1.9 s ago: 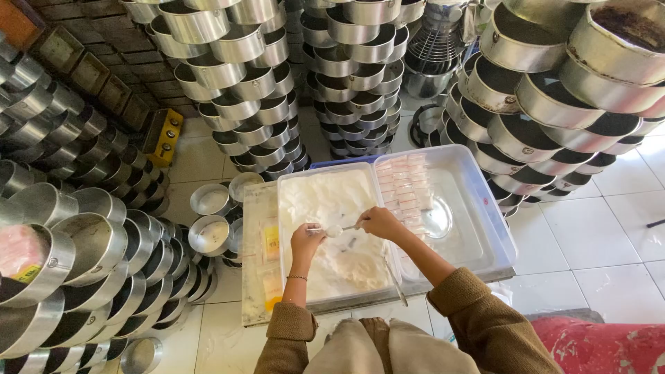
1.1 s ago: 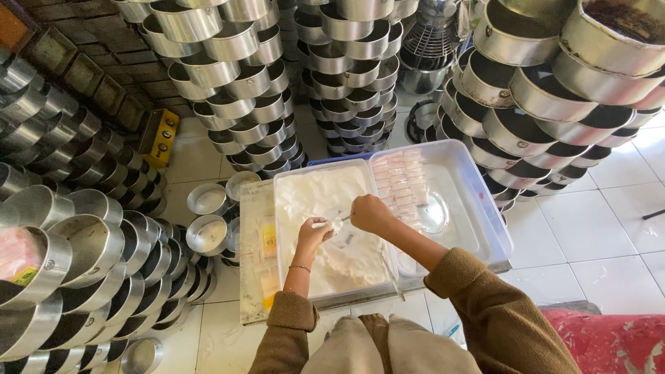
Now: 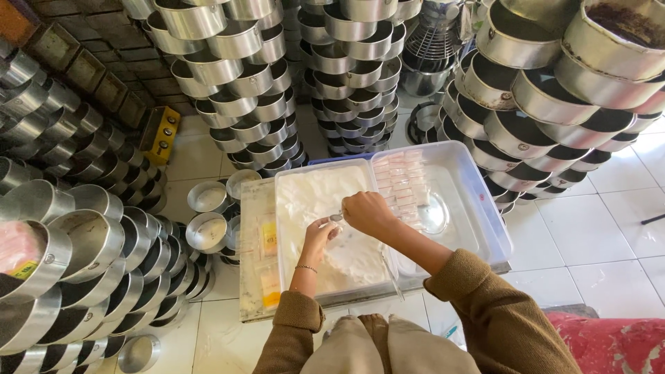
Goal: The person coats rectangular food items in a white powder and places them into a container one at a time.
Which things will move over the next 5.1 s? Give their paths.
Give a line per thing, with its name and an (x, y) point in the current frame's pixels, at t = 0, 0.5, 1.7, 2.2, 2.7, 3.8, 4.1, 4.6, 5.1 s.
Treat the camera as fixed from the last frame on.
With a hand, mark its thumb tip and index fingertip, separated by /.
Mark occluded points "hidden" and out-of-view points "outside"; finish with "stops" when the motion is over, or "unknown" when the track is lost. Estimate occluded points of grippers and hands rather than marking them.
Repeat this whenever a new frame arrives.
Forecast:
metal spoon: (342, 216) (360, 214) (369, 249) stops
right hand: (349, 210)/(356, 215) (367, 201)/(370, 200) (349, 224)/(347, 222) (347, 218)/(347, 215) (344, 220)/(344, 216) (342, 224)/(343, 219) (345, 221)/(345, 218) (345, 220)/(345, 219) (343, 226)/(343, 222)

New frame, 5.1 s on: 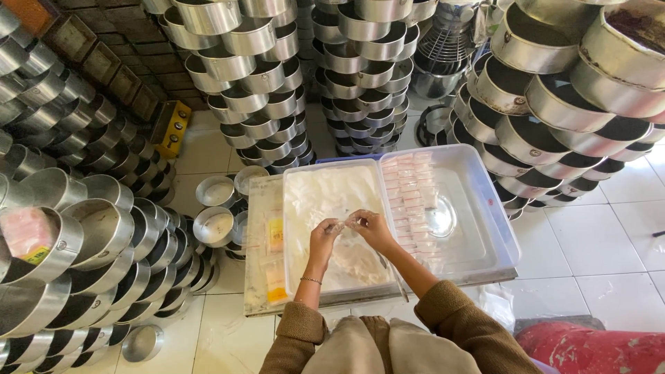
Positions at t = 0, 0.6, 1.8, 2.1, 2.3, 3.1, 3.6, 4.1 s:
small clear plastic bag: (344, 228) (345, 227) (417, 200) (430, 203) (426, 206) hidden hidden hidden
left hand: (341, 227)/(339, 221) (345, 232)/(339, 220) (345, 237)/(343, 227) (321, 237)/(319, 227) (310, 239)/(308, 230) (252, 250)/(246, 241) (249, 251)/(238, 250) (244, 246)/(244, 238)
right hand: (348, 225)/(349, 221) (350, 220)/(350, 218) (421, 195)/(423, 191) (435, 198)/(438, 196) (431, 203)/(430, 199) (409, 193)/(404, 187) (349, 235)/(345, 230) (343, 239)/(340, 237)

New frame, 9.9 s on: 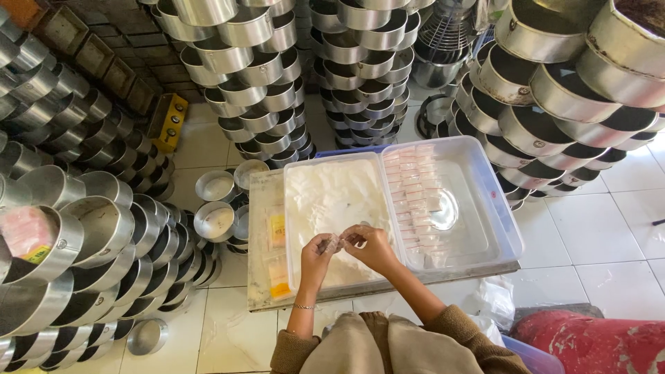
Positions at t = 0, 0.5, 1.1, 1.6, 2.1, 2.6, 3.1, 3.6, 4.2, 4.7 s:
right hand: (345, 245)/(345, 238) (346, 244)/(347, 241) (346, 243)/(346, 241) (345, 244)/(346, 240) (345, 242)/(348, 240) (345, 241)/(347, 238) (345, 244)/(348, 240) (346, 238)/(348, 239) (346, 241)/(350, 233) (379, 247)/(381, 246)

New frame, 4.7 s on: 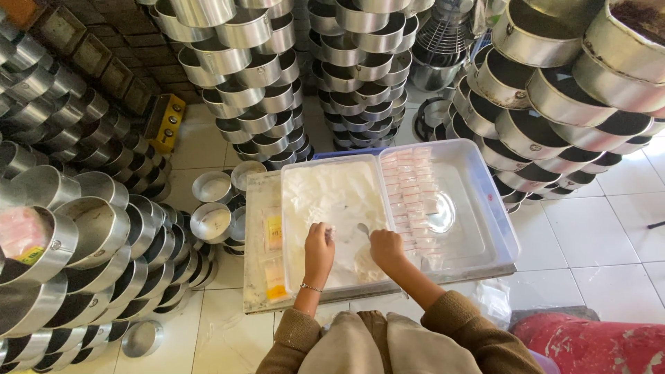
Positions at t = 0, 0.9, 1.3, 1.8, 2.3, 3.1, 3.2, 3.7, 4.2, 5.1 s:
metal spoon: (369, 237) (364, 236) (364, 232) (356, 236) (358, 231) (363, 229) (363, 228) (355, 220) (356, 211) (357, 209)
small clear plastic bag: (329, 232) (318, 230) (303, 227) (300, 225) (297, 227) (317, 230) (319, 230) (327, 226) (325, 214) (336, 208)
left hand: (329, 237)/(332, 232) (322, 232)/(323, 228) (309, 227)/(308, 224) (307, 227)/(303, 221) (304, 228)/(304, 222) (316, 233)/(322, 228) (319, 234)/(324, 230) (326, 230)/(331, 225) (329, 219)/(330, 214) (343, 217)/(342, 208)
right hand: (378, 248)/(380, 247) (373, 246)/(374, 243) (372, 234)/(369, 231) (355, 241)/(352, 241) (366, 233)/(361, 233) (373, 228)/(369, 218) (374, 227)/(368, 218) (368, 217)/(362, 209) (367, 205)/(360, 200) (367, 205)/(360, 199)

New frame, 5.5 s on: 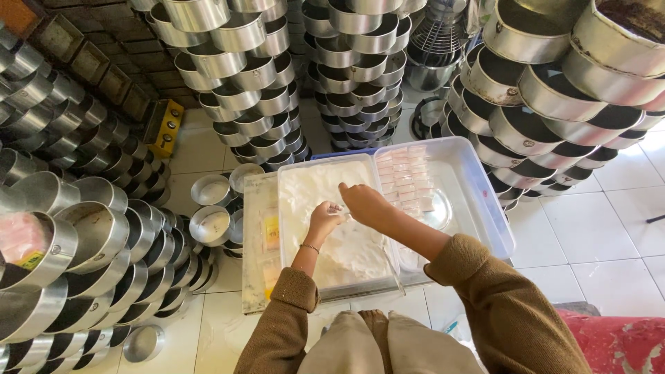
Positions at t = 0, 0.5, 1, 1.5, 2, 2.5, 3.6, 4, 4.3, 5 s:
metal spoon: (348, 211) (344, 210) (343, 213) (342, 216) (341, 208) (349, 208) (353, 221) (352, 227) (353, 226) (363, 204)
small clear plastic bag: (337, 212) (333, 212) (328, 214) (331, 215) (321, 209) (325, 210) (307, 210) (310, 209) (303, 207) (325, 210)
left hand: (345, 222)/(342, 210) (343, 217)/(338, 206) (342, 215)/(331, 208) (337, 217)/(333, 216) (328, 215)/(325, 211) (337, 213)/(333, 208) (315, 210)/(307, 205) (317, 212)/(317, 209) (309, 211)/(310, 206) (326, 216)/(327, 213)
right hand: (356, 207)/(349, 189) (362, 208)/(348, 198) (355, 217)/(340, 208) (356, 211)/(347, 207) (344, 210)/(345, 205) (349, 206)/(348, 202) (363, 213)/(359, 213) (356, 220)/(354, 220) (361, 217)/(359, 217) (374, 198)/(371, 198)

